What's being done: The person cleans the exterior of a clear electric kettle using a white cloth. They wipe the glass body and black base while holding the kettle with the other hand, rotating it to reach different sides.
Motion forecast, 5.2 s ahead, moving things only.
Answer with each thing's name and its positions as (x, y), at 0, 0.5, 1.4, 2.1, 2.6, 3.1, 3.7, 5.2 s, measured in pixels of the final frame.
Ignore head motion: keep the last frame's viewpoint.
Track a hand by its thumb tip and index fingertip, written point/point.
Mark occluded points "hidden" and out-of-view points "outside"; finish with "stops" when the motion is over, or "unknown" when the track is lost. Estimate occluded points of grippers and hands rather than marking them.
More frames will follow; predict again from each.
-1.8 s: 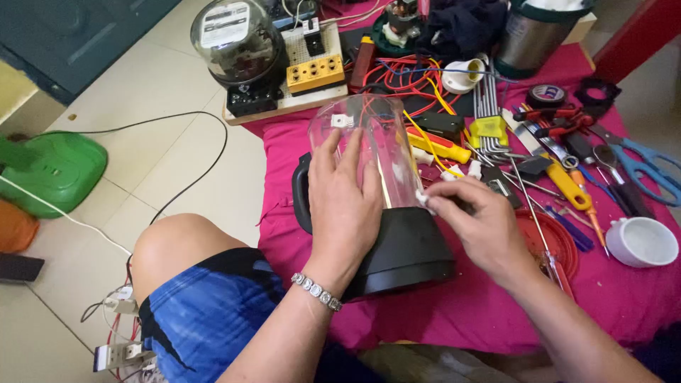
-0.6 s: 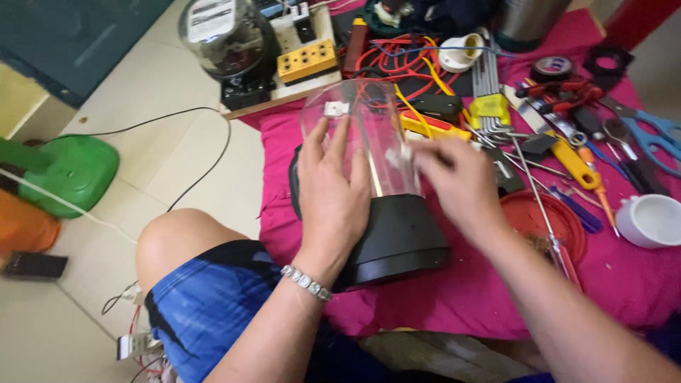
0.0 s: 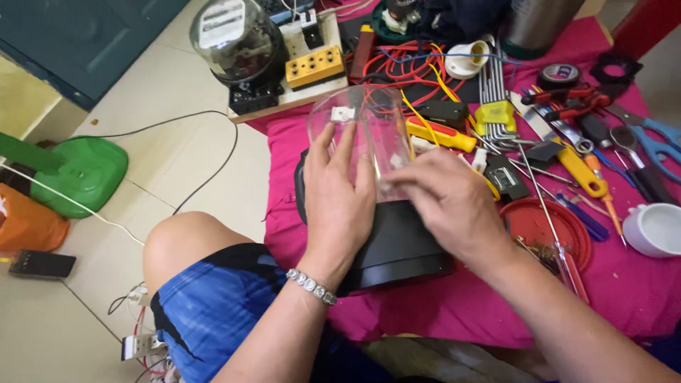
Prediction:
clear glass kettle with black base: (381, 186) (374, 183) (376, 187) (362, 191) (355, 195) (349, 185) (361, 201) (354, 183)
small white cloth wad: (385, 184) (378, 205) (432, 206) (403, 197) (379, 206) (330, 220) (421, 203) (348, 208)
left hand: (366, 160)/(354, 123) (363, 159)/(350, 122) (362, 158)/(350, 121) (316, 151)/(313, 123) (302, 210)/(304, 190) (300, 230)/(303, 213) (304, 234)/(343, 235) (254, 216)/(303, 202)
right hand: (404, 186)/(385, 180) (400, 201)/(386, 196) (444, 220)/(434, 208) (414, 204)/(407, 193) (391, 212)/(384, 204) (347, 220)/(342, 215) (429, 213)/(424, 204) (362, 214)/(357, 209)

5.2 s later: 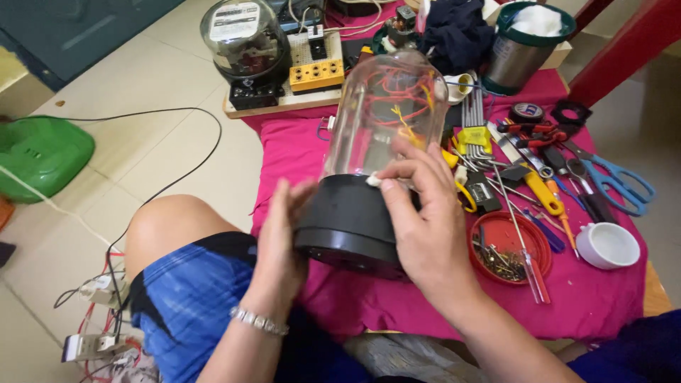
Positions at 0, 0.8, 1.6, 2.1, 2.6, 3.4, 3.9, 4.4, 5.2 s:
clear glass kettle with black base: (375, 165) (293, 178) (347, 188) (372, 196) (372, 194) (368, 197) (368, 199) (364, 198) (355, 195)
small white cloth wad: (373, 180) (308, 180) (398, 209) (382, 177) (384, 186) (387, 132) (373, 111) (351, 121) (333, 183)
left hand: (278, 184)/(316, 183) (301, 212)/(253, 192) (319, 210)/(306, 201) (342, 205)/(314, 190) (358, 201)/(320, 172) (349, 206)/(314, 175) (345, 207)/(313, 173) (341, 201)/(316, 170) (328, 203)/(311, 172)
right hand: (385, 186)/(381, 183) (312, 185)/(316, 176) (399, 221)/(396, 210) (395, 182)/(395, 174) (397, 190)/(389, 184) (398, 140)/(394, 134) (382, 115)/(381, 112) (360, 123)/(360, 118) (346, 180)/(347, 178)

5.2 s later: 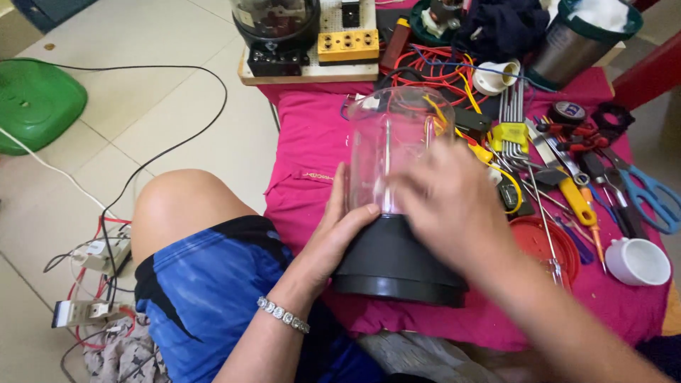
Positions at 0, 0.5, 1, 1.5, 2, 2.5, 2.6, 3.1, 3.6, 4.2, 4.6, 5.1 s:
clear glass kettle with black base: (397, 199) (397, 208) (402, 202) (395, 202) (412, 202) (407, 205) (409, 206) (424, 204) (425, 202) (420, 200) (419, 197) (413, 199)
small white cloth wad: (380, 186) hidden hidden hidden (380, 108) (375, 115) (367, 113) (421, 106) (454, 106) (454, 111) (439, 99) (416, 146)
left hand: (371, 209)/(345, 166) (392, 215)/(355, 164) (385, 217)/(347, 163) (313, 188)/(326, 171) (325, 186)/(353, 172) (377, 210)/(352, 165) (380, 211)/(356, 165) (447, 216)/(402, 143) (447, 214)/(401, 140) (418, 208)/(383, 140) (411, 205)/(372, 141) (404, 199)/(366, 138)
right hand: (396, 185)/(397, 182) (371, 165)/(378, 158) (376, 144)/(376, 142) (355, 132)/(358, 131) (386, 95)/(388, 96) (388, 118)/(392, 113) (379, 110)/(378, 108) (431, 112)/(432, 105) (461, 116)/(460, 113) (463, 118)/(463, 122) (451, 108)/(451, 109) (431, 153)/(435, 147)

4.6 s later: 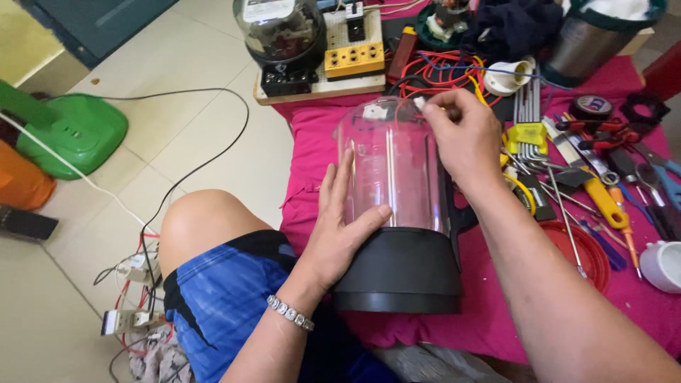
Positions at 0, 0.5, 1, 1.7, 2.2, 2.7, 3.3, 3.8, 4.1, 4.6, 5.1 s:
small white cloth wad: (419, 102) (395, 153) (376, 169) (420, 114) (422, 123) (432, 162) (434, 116) (468, 177) (435, 115) (437, 174) (439, 222)
left hand: (387, 213)/(351, 151) (380, 208)/(344, 149) stops
right hand: (432, 111)/(433, 111) (411, 159)/(415, 152) (390, 164)/(399, 165) (431, 125)/(429, 119) (435, 130)/(431, 132) (445, 171)/(446, 171) (445, 115)/(446, 116) (488, 181)/(483, 175) (450, 115)/(449, 112) (446, 181)/(451, 181) (446, 235)/(445, 230)

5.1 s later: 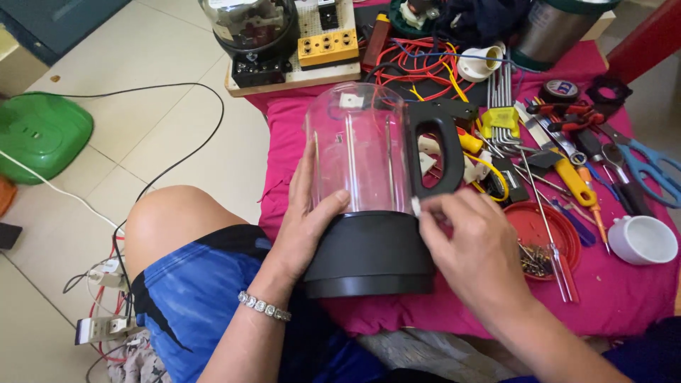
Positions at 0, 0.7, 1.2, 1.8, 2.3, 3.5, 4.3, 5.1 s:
clear glass kettle with black base: (366, 191) (365, 192) (356, 185) (385, 191) (386, 190) (391, 189) (371, 191) (379, 197)
small white cloth wad: (416, 206) (407, 211) (332, 211) (382, 129) (373, 128) (363, 86) (334, 159) (326, 159)
left hand: (351, 192)/(317, 137) (336, 195)/(312, 143) (334, 192)/(304, 146) (362, 175)/(337, 130) (353, 176)/(347, 131) (368, 176)/(353, 132) (353, 175)/(300, 133) (354, 251)/(324, 205)
right hand: (423, 219)/(422, 214) (420, 224)/(417, 217) (342, 209)/(346, 204) (393, 139)/(392, 128) (386, 132)/(390, 121) (374, 82)/(372, 81) (346, 158)/(345, 153) (335, 155)/(334, 151)

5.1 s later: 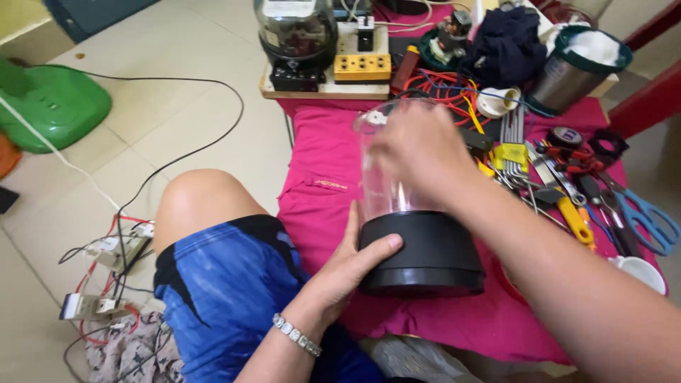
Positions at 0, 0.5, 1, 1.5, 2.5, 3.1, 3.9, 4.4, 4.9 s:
clear glass kettle with black base: (415, 199) (418, 192) (419, 200) (425, 179) (424, 171) (422, 182) (414, 177) (416, 174) (407, 172)
small white cloth wad: (368, 160) (373, 227) (434, 99) (503, 69) (481, 215) (463, 210) (468, 209) (459, 205) (411, 198)
left hand: (395, 241)/(356, 203) (359, 237)/(386, 268) (367, 253)/(409, 266) (337, 230)/(362, 243) (393, 81)/(369, 87) (370, 88)/(355, 83) (420, 213)/(361, 164) (420, 219)/(361, 166) (413, 218)/(353, 166)
right hand: (377, 157)/(376, 154) (387, 222)/(382, 217) (446, 99)/(437, 101) (517, 74)/(507, 68) (491, 214)/(482, 216) (496, 219)/(465, 209) (496, 218)/(496, 211) (481, 205)/(471, 197) (427, 200)/(414, 188)

